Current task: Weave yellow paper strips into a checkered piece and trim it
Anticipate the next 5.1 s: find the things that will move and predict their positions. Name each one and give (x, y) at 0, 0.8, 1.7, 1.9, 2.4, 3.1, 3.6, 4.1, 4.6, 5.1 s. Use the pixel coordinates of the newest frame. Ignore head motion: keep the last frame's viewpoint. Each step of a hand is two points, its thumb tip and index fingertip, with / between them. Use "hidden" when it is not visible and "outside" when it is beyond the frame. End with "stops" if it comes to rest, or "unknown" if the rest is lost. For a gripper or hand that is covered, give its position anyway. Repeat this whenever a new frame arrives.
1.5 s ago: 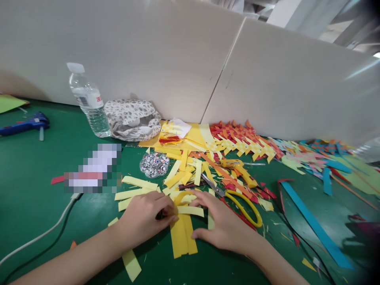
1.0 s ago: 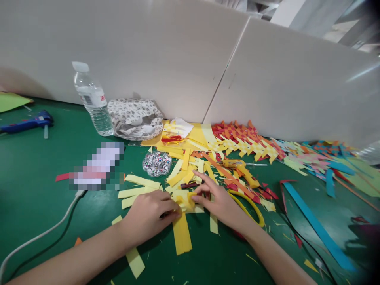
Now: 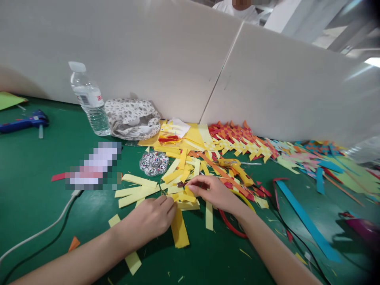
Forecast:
woven yellow paper piece: (180, 212) (182, 213) (182, 212) (182, 212) (181, 212) (182, 214) (183, 210) (185, 218) (191, 225) (187, 206)
left hand: (166, 210)/(172, 210) (170, 207)/(169, 210) (174, 215)/(168, 214) (170, 203)/(170, 205) (173, 207)/(168, 194) (183, 193)/(180, 187) (187, 195)/(183, 191) (186, 206)/(181, 202) (189, 222)/(179, 218) (185, 200)/(182, 202)
right hand: (189, 187)/(186, 189) (193, 192)/(190, 194) (197, 190)/(200, 202) (192, 199)/(196, 202) (187, 209)/(194, 211) (186, 212)/(193, 213) (197, 192)/(202, 189) (192, 198)/(206, 188) (196, 190)/(206, 186) (188, 202)/(190, 197)

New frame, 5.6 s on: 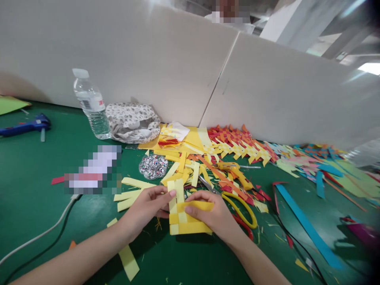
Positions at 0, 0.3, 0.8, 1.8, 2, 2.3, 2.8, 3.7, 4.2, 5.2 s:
woven yellow paper piece: (184, 212) (180, 214) (180, 215) (175, 187) (176, 188) (180, 192) (181, 196) (187, 210) (190, 218) (179, 210)
left hand: (178, 194)/(174, 198) (181, 203)/(181, 195) (182, 207)/(181, 199) (171, 186)/(166, 187) (171, 187)/(167, 187) (180, 196)/(169, 194) (180, 201)/(173, 195) (183, 212)/(182, 215) (184, 219)/(183, 223) (186, 219)/(181, 220)
right hand: (186, 209)/(187, 204) (183, 213)/(184, 207) (182, 213)/(184, 208) (205, 186)/(214, 172) (190, 196)/(202, 189) (191, 196)/(203, 193) (188, 201)/(200, 198) (195, 215)/(202, 198) (188, 207)/(205, 200) (189, 204)/(203, 200)

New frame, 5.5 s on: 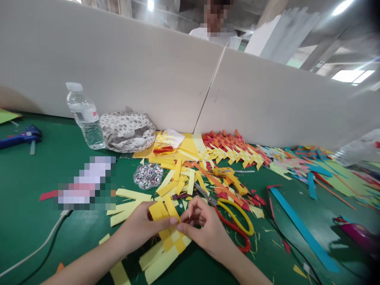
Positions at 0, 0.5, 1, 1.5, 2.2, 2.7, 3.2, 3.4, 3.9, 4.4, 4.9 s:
woven yellow paper piece: (169, 235) (165, 231) (164, 231) (166, 238) (174, 217) (177, 223) (185, 219) (185, 214) (182, 214) (180, 216) (176, 214)
left hand: (178, 218)/(171, 222) (174, 212)/(171, 217) (176, 211)/(170, 216) (179, 220)/(172, 228) (173, 214)/(166, 201) (175, 220)/(172, 206) (176, 223)/(173, 225) (174, 214)/(169, 206) (177, 212)/(177, 208) (178, 221)/(179, 203) (172, 212)/(175, 198)
right hand: (176, 229)/(191, 217) (181, 224)/(194, 218) (184, 224)/(193, 220) (177, 233)/(186, 215) (178, 222)/(186, 192) (174, 227)/(184, 191) (182, 215)/(193, 185) (188, 206)/(202, 181) (186, 208)/(201, 185) (185, 209)/(193, 195) (184, 212)/(186, 204)

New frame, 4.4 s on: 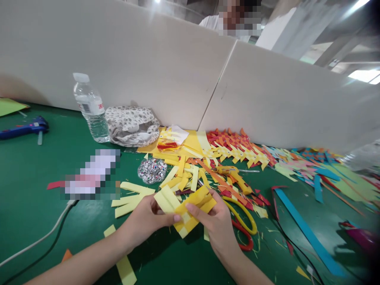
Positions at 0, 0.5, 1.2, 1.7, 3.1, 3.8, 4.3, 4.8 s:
woven yellow paper piece: (185, 211) (181, 209) (179, 218) (178, 203) (177, 209) (179, 221) stops
left hand: (183, 216)/(183, 199) (176, 207)/(179, 194) (177, 207)/(179, 198) (177, 203)/(178, 193) (177, 207)/(177, 193) (178, 238)/(188, 208) (175, 229)/(177, 216) (170, 225)/(177, 212)
right hand: (190, 205)/(197, 191) (188, 208)/(191, 200) (183, 215)/(188, 212) (195, 200)/(198, 198) (192, 207)/(194, 192) (190, 209)/(188, 212) (190, 211)/(191, 211) (189, 211)/(193, 213)

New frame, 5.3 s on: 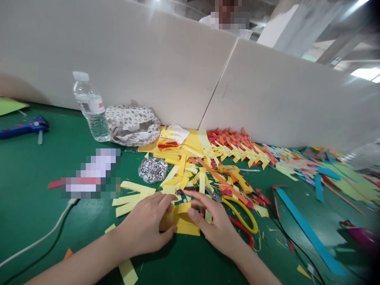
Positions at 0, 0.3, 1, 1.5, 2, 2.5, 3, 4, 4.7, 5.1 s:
left hand: (171, 225)/(177, 204) (169, 209)/(175, 197) (173, 227)/(175, 216) (176, 233)/(173, 217) (172, 225)/(174, 216) (171, 225)/(174, 217) (171, 225)/(178, 215) (171, 224)/(179, 217) (173, 225)/(178, 216) (172, 225)/(178, 212)
right hand: (191, 210)/(185, 193) (186, 219)/(182, 207) (194, 223)/(200, 216) (203, 204)/(203, 200) (190, 230)/(196, 225) (195, 219)/(195, 222) (191, 231)/(186, 231) (191, 216)/(191, 214) (191, 219)/(198, 215) (193, 211)/(192, 216)

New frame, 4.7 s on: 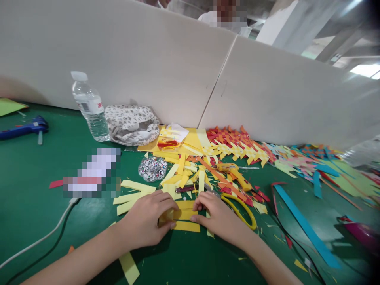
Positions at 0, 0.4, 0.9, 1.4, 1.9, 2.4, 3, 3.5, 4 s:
woven yellow paper piece: (180, 214) (180, 214) (179, 213) (179, 213) (179, 214) (176, 214) stops
pale yellow paper strip: (201, 182) (201, 182) (201, 182) (204, 186) (222, 185) (192, 234) (176, 252) (171, 253) (172, 253)
left hand: (173, 222)/(178, 213) (172, 222)/(178, 210) (172, 216)/(174, 213) (171, 216)/(174, 212) (170, 217)/(173, 214) (169, 216)/(172, 205) (169, 215)/(174, 211) (176, 207)/(172, 205) (159, 238)/(164, 226)
right hand: (191, 216)/(197, 213) (192, 209)/(192, 214) (188, 192)/(186, 198) (199, 177)/(203, 170) (222, 173)/(225, 165) (182, 217)/(180, 201) (179, 225)/(174, 215) (180, 226)/(173, 213) (178, 228)/(175, 217)

